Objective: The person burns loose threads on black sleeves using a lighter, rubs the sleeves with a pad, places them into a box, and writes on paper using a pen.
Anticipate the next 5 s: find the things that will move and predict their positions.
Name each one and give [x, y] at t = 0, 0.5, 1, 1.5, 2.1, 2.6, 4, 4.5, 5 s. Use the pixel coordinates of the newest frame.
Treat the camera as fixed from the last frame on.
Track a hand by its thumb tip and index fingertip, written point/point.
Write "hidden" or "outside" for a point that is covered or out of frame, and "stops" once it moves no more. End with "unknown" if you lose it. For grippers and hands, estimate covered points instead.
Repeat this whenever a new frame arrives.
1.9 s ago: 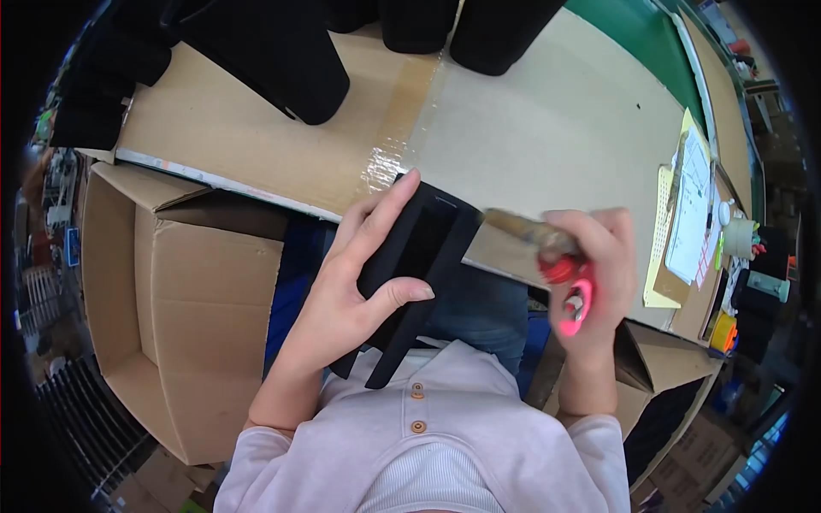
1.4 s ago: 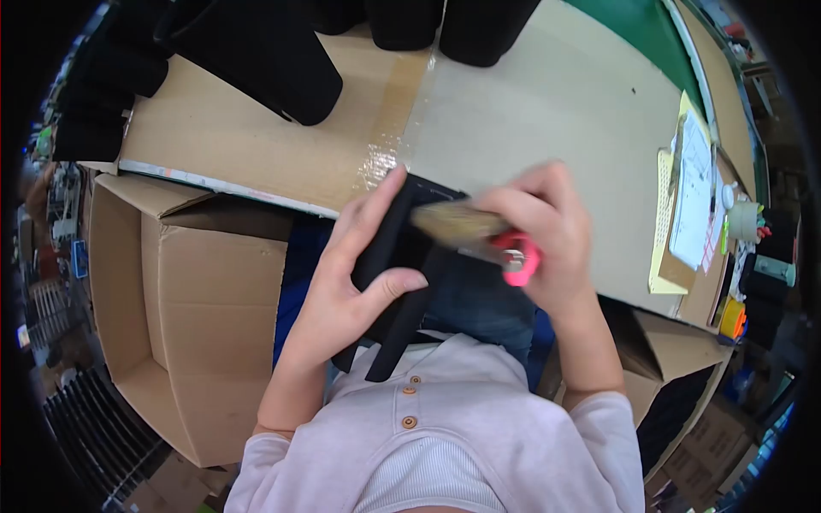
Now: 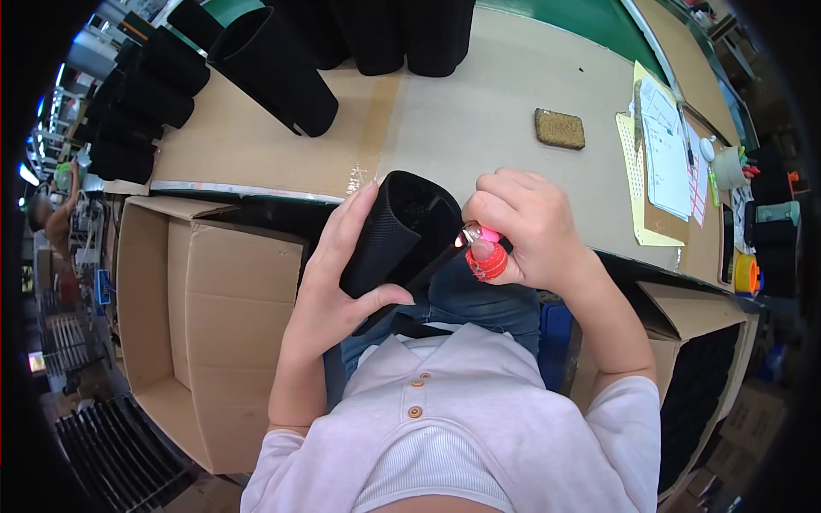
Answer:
pink lighter: [480, 235] [498, 256] [551, 156] [513, 149] [447, 180] [528, 116] [460, 249] [528, 269] hidden
brown rubbing pad: [559, 128] [559, 128] [559, 128] [557, 120] [417, 170] [524, 98] [516, 91] stops
black fabric sleeve: [398, 244] [401, 242] [404, 244] [407, 228] [395, 231] [399, 230] [401, 247] [417, 247] [420, 267]
left hand: [420, 304]/[377, 191] [419, 298]/[388, 187] [425, 266]/[379, 175] [422, 248]/[380, 172] [420, 247]/[380, 170] [415, 251]/[373, 171] [408, 277]/[411, 206] [435, 279]/[372, 188] [380, 313]/[309, 147]
right hand: [465, 236]/[483, 221] [460, 272]/[453, 242] [522, 160]/[540, 151] [506, 158]/[508, 126] [462, 165]/[447, 141] [531, 131]/[519, 96] [437, 257]/[458, 233] [449, 288]/[441, 179] [445, 249]/[390, 151]

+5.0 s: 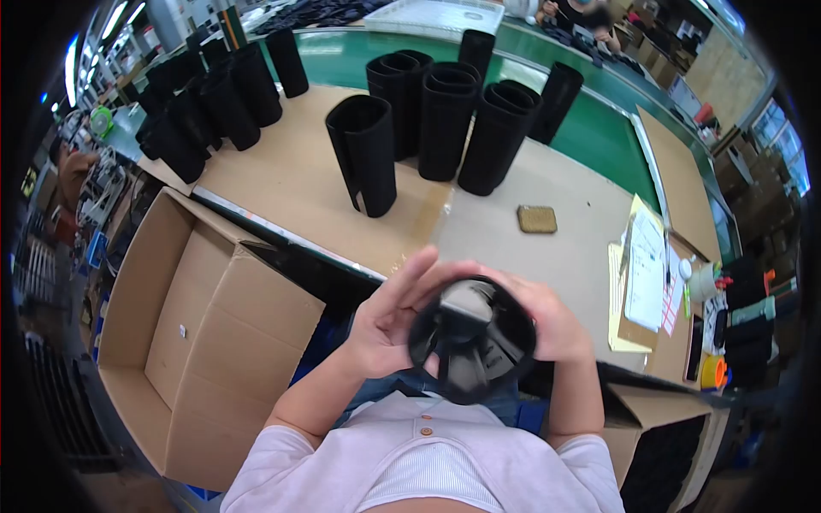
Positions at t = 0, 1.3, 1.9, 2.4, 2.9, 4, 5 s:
pink lighter: hidden [488, 345] [499, 306] [482, 358] [502, 381] [510, 349] [513, 361]
black fabric sleeve: [471, 336] [422, 262] [390, 258] [450, 292] [405, 285] [404, 318] [409, 324]
left hand: [446, 359]/[433, 246] [412, 288]/[398, 244] [392, 284]/[363, 230] [453, 313]/[439, 265] [397, 305]/[365, 277] [431, 360]/[412, 277] [433, 367]/[418, 284]
right hand: [475, 331]/[466, 259] [472, 338]/[479, 291] [467, 324]/[486, 295] [441, 351]/[475, 280] [468, 348]/[475, 334] [472, 369]/[472, 367] [476, 382]/[463, 373]

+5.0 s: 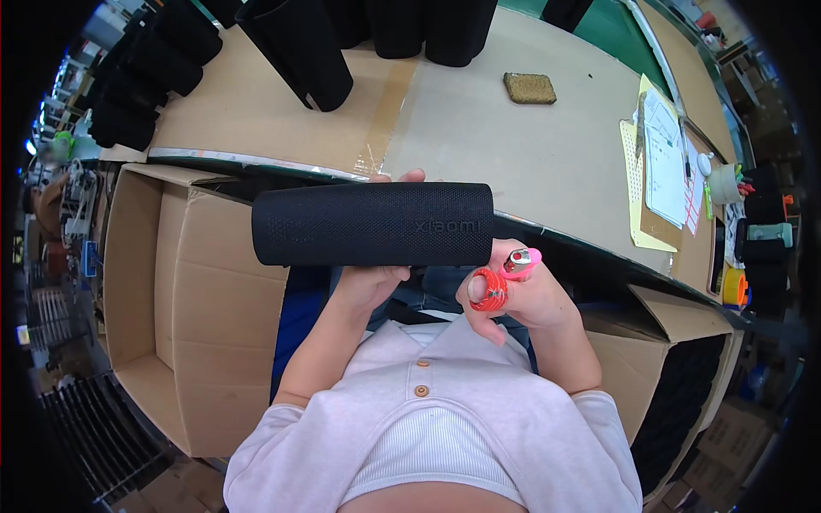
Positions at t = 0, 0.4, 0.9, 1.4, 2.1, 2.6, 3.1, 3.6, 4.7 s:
pink lighter: [520, 262] [516, 261] [517, 239] [488, 257] [475, 265] [520, 270] [533, 277] [502, 270] [620, 40]
black fabric sleeve: [372, 224] [370, 223] [368, 227] [365, 191] [359, 187] [373, 229] [412, 215] [417, 178] [405, 50]
left hand: [413, 278]/[383, 173] [409, 276]/[382, 174] [398, 283]/[385, 165] [411, 260]/[387, 168] [412, 248]/[385, 176] [374, 228]/[368, 187] [431, 248]/[383, 124] [436, 210]/[392, 124] [417, 114]/[384, 32]
right hand: [471, 295]/[453, 284] [468, 296]/[448, 274] [465, 274]/[465, 279] [437, 266]/[439, 271] [427, 268]/[418, 257] [465, 281]/[468, 270] [451, 274]/[446, 147] [434, 262]/[461, 151] [603, 43]/[599, 25]

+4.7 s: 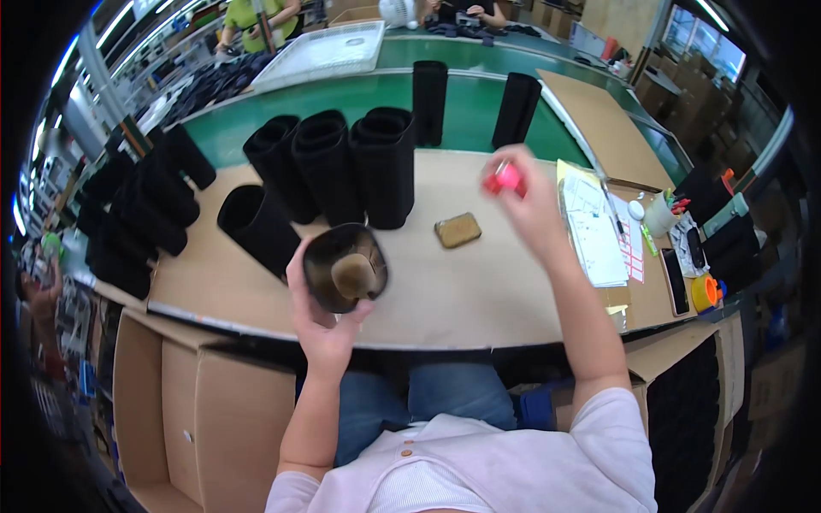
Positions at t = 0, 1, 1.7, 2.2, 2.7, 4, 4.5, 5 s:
pink lighter: [508, 177] [441, 352] [445, 357] [455, 334] [448, 375] [432, 362] [432, 366] [439, 354]
black fabric sleeve: [345, 267] [352, 224] stops
black fabric sleeve: [516, 110] [391, 347] [364, 347] [389, 340] [341, 344] [377, 365] [368, 365] [375, 354]
left hand: [366, 301]/[328, 248] [417, 370]/[384, 315] [382, 364]/[392, 326] [399, 368]/[377, 313] [330, 361]/[295, 314] [398, 387]/[385, 340] [387, 386]/[386, 345] [391, 382]/[377, 341]
right hand: [495, 186]/[489, 172] [428, 387]/[426, 337] [424, 366]/[439, 342] [428, 362]/[433, 343] [430, 408]/[427, 404] [418, 368]/[430, 347] [415, 369]/[430, 350] [421, 365]/[423, 340]

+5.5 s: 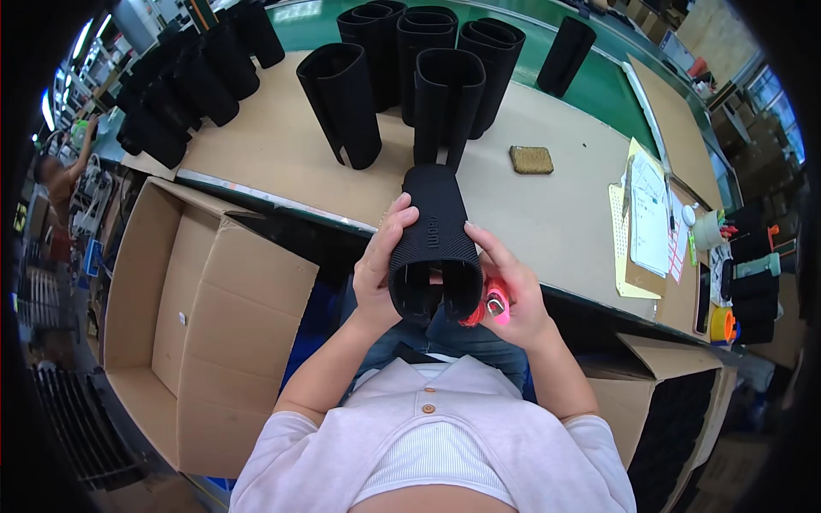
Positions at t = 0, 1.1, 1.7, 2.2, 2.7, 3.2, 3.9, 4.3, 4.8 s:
pink lighter: [496, 305] [503, 252] [503, 218] [473, 156] [594, 82] [609, 66] [553, 171] [574, 188] [486, 267]
brown rubbing pad: [531, 159] [531, 159] [531, 159] [531, 159] [531, 159] [531, 159] [571, 161] [592, 163] [591, 167]
black fabric sleeve: [446, 106] [446, 106] [446, 106] [442, 107] [551, 72] [529, 75] stops
black fabric sleeve: [435, 244] [470, 204] [523, 124] [294, 97] stops
black fabric sleeve: [340, 105] [340, 105] [347, 160] [291, 114] [291, 98] stops
black fabric sleeve: [566, 56] [566, 56] [566, 56] [566, 56] [566, 56] [588, 62] [433, 218] [382, 255] [409, 277]
left hand: [442, 268]/[403, 207] [330, 106]/[317, 71] [377, 199]/[318, 146] [321, 126]/[266, 108] [321, 113]/[263, 103] [309, 113]/[258, 101] [436, 240]/[419, 173] [337, 219]/[399, 211] [409, 267]/[404, 226]
right hand: [454, 309]/[455, 231] [462, 277]/[468, 215] [416, 209]/[452, 128] [432, 152]/[433, 100] [581, 81]/[584, 67] [610, 64]/[614, 49] [531, 168]/[514, 137] [575, 184]/[568, 164] [458, 259]/[462, 237]

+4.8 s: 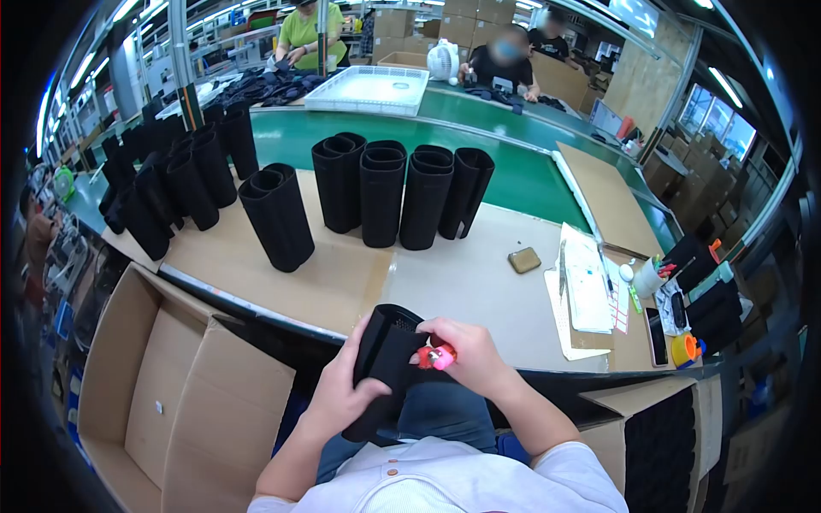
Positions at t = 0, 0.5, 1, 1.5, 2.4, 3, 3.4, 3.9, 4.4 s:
pink lighter: [441, 357] [448, 348] [449, 360] [480, 324] [451, 328] [464, 360] [445, 352] [439, 359] [437, 364]
black fabric sleeve: [382, 369] [395, 350] [393, 346] [401, 367] [391, 386] [407, 361] [398, 353] [402, 363] [407, 366]
left hand: [381, 362]/[373, 332] [404, 373]/[406, 323] [396, 367]/[419, 324] [410, 371]/[391, 313] [330, 341]/[414, 347] [423, 389]/[391, 321] [404, 379]/[400, 325] [408, 382]/[398, 326] [415, 386]/[412, 356]
right hand: [419, 353]/[419, 336] [431, 367]/[445, 342] [435, 363]/[449, 353] [449, 343]/[444, 342] [440, 342]/[427, 327] [437, 368]/[431, 346] [427, 360]/[439, 339] [416, 377]/[434, 347] [420, 382]/[434, 354]

